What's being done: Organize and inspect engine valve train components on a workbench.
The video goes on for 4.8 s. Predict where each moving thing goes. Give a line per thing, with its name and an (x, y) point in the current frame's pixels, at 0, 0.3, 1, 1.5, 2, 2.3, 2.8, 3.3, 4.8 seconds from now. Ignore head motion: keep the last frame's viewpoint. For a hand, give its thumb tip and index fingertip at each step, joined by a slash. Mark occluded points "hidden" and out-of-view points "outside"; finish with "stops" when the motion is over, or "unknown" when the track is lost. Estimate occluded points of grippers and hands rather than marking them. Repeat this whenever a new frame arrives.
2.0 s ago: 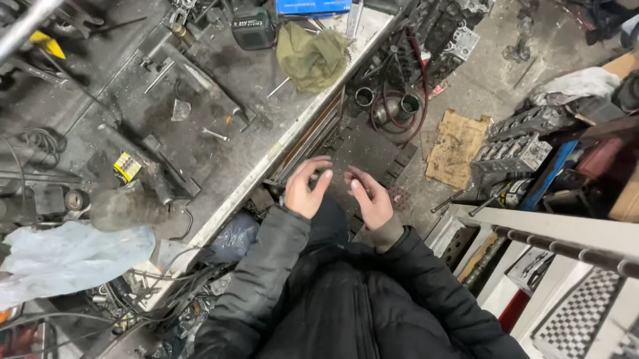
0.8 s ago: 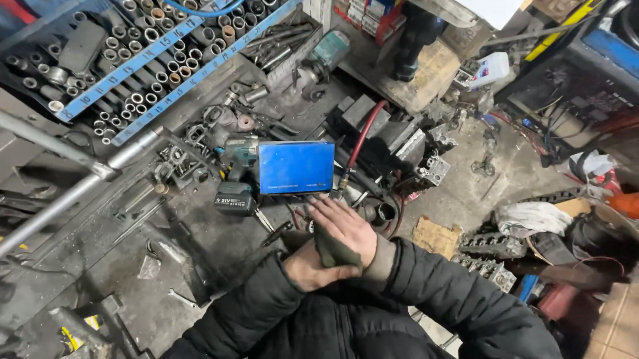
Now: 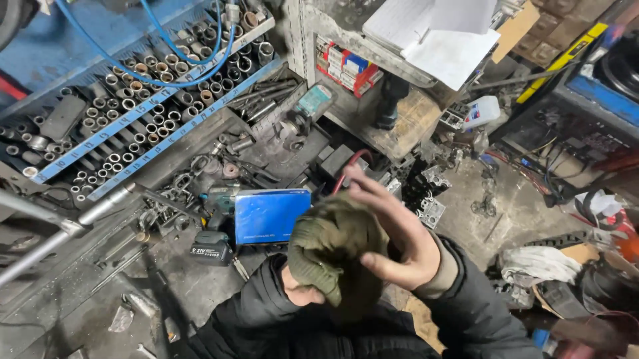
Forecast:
olive green rag: (337, 254) (365, 197) (364, 230) (331, 212) (328, 172) (365, 201) (357, 189) (327, 227) (357, 263)
left hand: (334, 300)/(354, 259) (367, 232)/(376, 198) (369, 248)/(348, 216) (341, 229)/(331, 204) (341, 206)/(334, 168) (365, 247)/(367, 215) (375, 237)/(359, 177) (338, 246)/(332, 208) (333, 289)/(320, 278)
right hand: (359, 269)/(344, 195) (393, 248)/(357, 184) (359, 212)/(338, 227) (404, 225)/(336, 207) (424, 196)/(344, 154) (434, 137)/(353, 116) (440, 175)/(363, 130) (334, 247)/(315, 239) (357, 305)/(338, 295)

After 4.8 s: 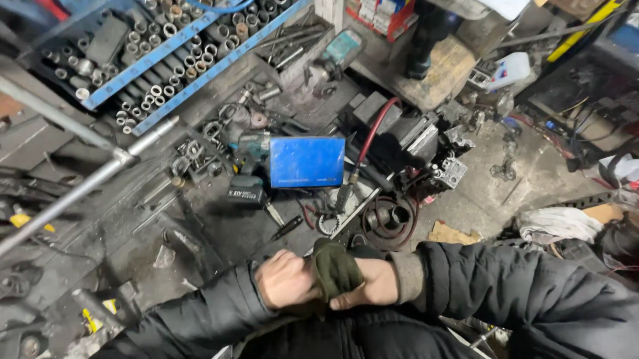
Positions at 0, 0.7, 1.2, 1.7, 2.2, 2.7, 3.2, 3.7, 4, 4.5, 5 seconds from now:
olive green rag: (334, 271) (318, 250) (324, 252) (332, 252) (335, 261) (335, 261) (333, 263) (331, 264) stops
left hand: (318, 294)/(305, 283) (295, 268)/(296, 237) (322, 256)/(320, 237) (331, 249)/(325, 233) (340, 253)/(334, 238) (341, 257)/(334, 244) (341, 252)/(334, 236) (336, 250)/(334, 240) (337, 253)/(332, 242) (330, 262)/(331, 250) (329, 261)/(332, 248)
right hand: (333, 314)/(316, 303) (366, 215)/(368, 227) (339, 251)/(333, 221) (348, 236)/(344, 227) (352, 244)/(342, 235) (352, 248)/(346, 238) (353, 240)/(351, 230) (348, 240)/(342, 226) (346, 243)/(344, 234) (357, 240)/(355, 232) (349, 245)/(352, 221)

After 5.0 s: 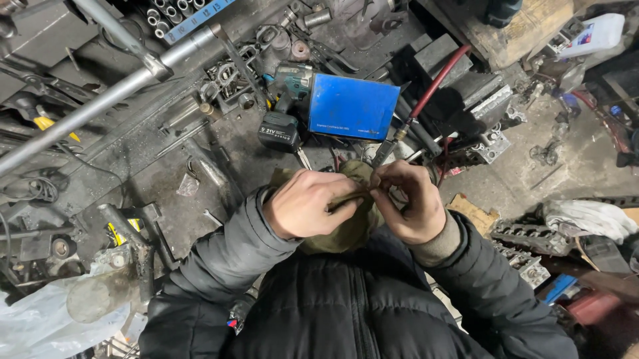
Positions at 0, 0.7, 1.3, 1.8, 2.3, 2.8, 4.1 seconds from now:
olive green rag: (346, 211) (330, 180) (333, 168) (362, 171) (330, 200) stops
left hand: (353, 206)/(358, 193) (343, 197)/(342, 182) (397, 201)/(396, 186) (439, 178)/(433, 167) (424, 92)/(405, 58) (407, 166)/(347, 124) outside
right hand: (375, 193)/(387, 167) (429, 170)/(441, 152) (482, 195)/(490, 182) (493, 169)/(497, 159) (566, 78)/(549, 37) (525, 62)/(473, 18) outside

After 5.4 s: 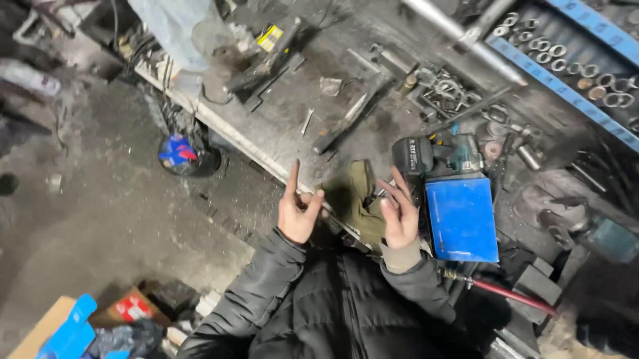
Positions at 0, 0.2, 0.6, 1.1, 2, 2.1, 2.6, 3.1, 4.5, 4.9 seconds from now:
grimy clear plastic container: (216, 45) (216, 45) (216, 45) (220, 45) (232, 63) (229, 59) (235, 67) (238, 60) (307, 142) (304, 132)
welded steel tube stand: (266, 66) (266, 66) (266, 66) (266, 66) (266, 66) (266, 66) (266, 66) (266, 66) (287, 46) (255, 17)
small yellow box: (270, 37) (270, 37) (270, 37) (270, 37) (270, 37) (270, 37) (270, 37) (270, 37) (270, 37) outside
bunch of valve springs and retainers: hidden hidden (203, 23) (198, 27) (219, 45) (217, 42) hidden hidden (307, 137) (304, 134)
left hand: (322, 196)/(297, 161) (299, 197)/(261, 169) (253, 160)/(257, 155) (208, 73)/(208, 53) (207, 84)/(212, 80) (204, 83)/(210, 79) (200, 93)/(204, 87) (222, 68)/(228, 29) (243, 78)/(252, 48) (212, 45)/(214, 11)
right hand: (387, 197)/(394, 172) (353, 174)/(377, 138) (290, 150)/(287, 143) (217, 94)/(223, 83) (200, 59)/(210, 54) (199, 58)/(207, 53) (218, 67)/(227, 62) (203, 65)/(204, 50) (320, 150)/(316, 138) (316, 146)/(311, 136)

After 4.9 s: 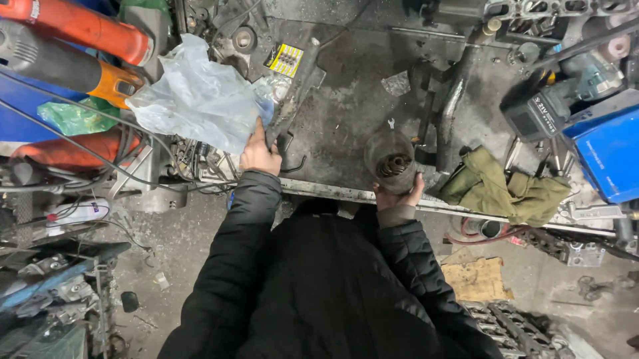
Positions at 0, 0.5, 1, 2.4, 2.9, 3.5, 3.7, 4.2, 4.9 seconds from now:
grimy clear plastic container: (391, 162) (350, 148) (316, 150) (311, 160) (398, 152) (315, 182) (292, 196) (296, 202) (317, 209)
bunch of valve springs and retainers: (394, 165) (373, 151) (349, 144) stops
steel valve spring: hidden hidden hidden hidden (357, 188) (379, 174) (363, 196) (377, 192) (390, 164)
left hand: (274, 146)/(258, 117) (348, 166)/(339, 136) (345, 166)/(329, 135) (336, 167)/(320, 139) (332, 168)/(316, 141) (340, 189)/(322, 146) (313, 205)/(284, 167) (315, 201)/(272, 170) (326, 195)/(282, 195)
right hand: (422, 176)/(404, 164) (359, 157)/(386, 128) (329, 157)/(336, 126) (332, 152)/(354, 109) (459, 162)/(438, 135) (373, 166)/(368, 169) (354, 203)/(370, 185) (364, 197)/(379, 183) (391, 165)/(392, 158)

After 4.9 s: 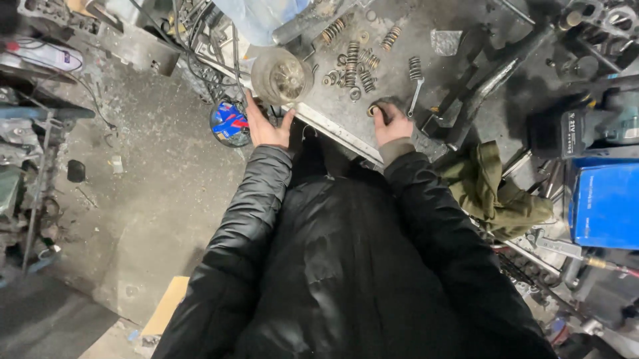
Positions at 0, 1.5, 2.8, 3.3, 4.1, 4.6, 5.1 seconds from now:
left hand: (295, 114)/(246, 93) (336, 118)/(332, 113) (344, 107)/(344, 97) (359, 98)/(360, 93) (338, 103)/(330, 92) (350, 132)/(348, 127) (341, 102)/(331, 92)
right hand: (375, 111)/(378, 105) (351, 103)/(353, 77) (356, 105)/(355, 102) (378, 135)/(380, 130) (365, 112)/(371, 106) (361, 134)/(366, 129) (365, 138)/(372, 144)

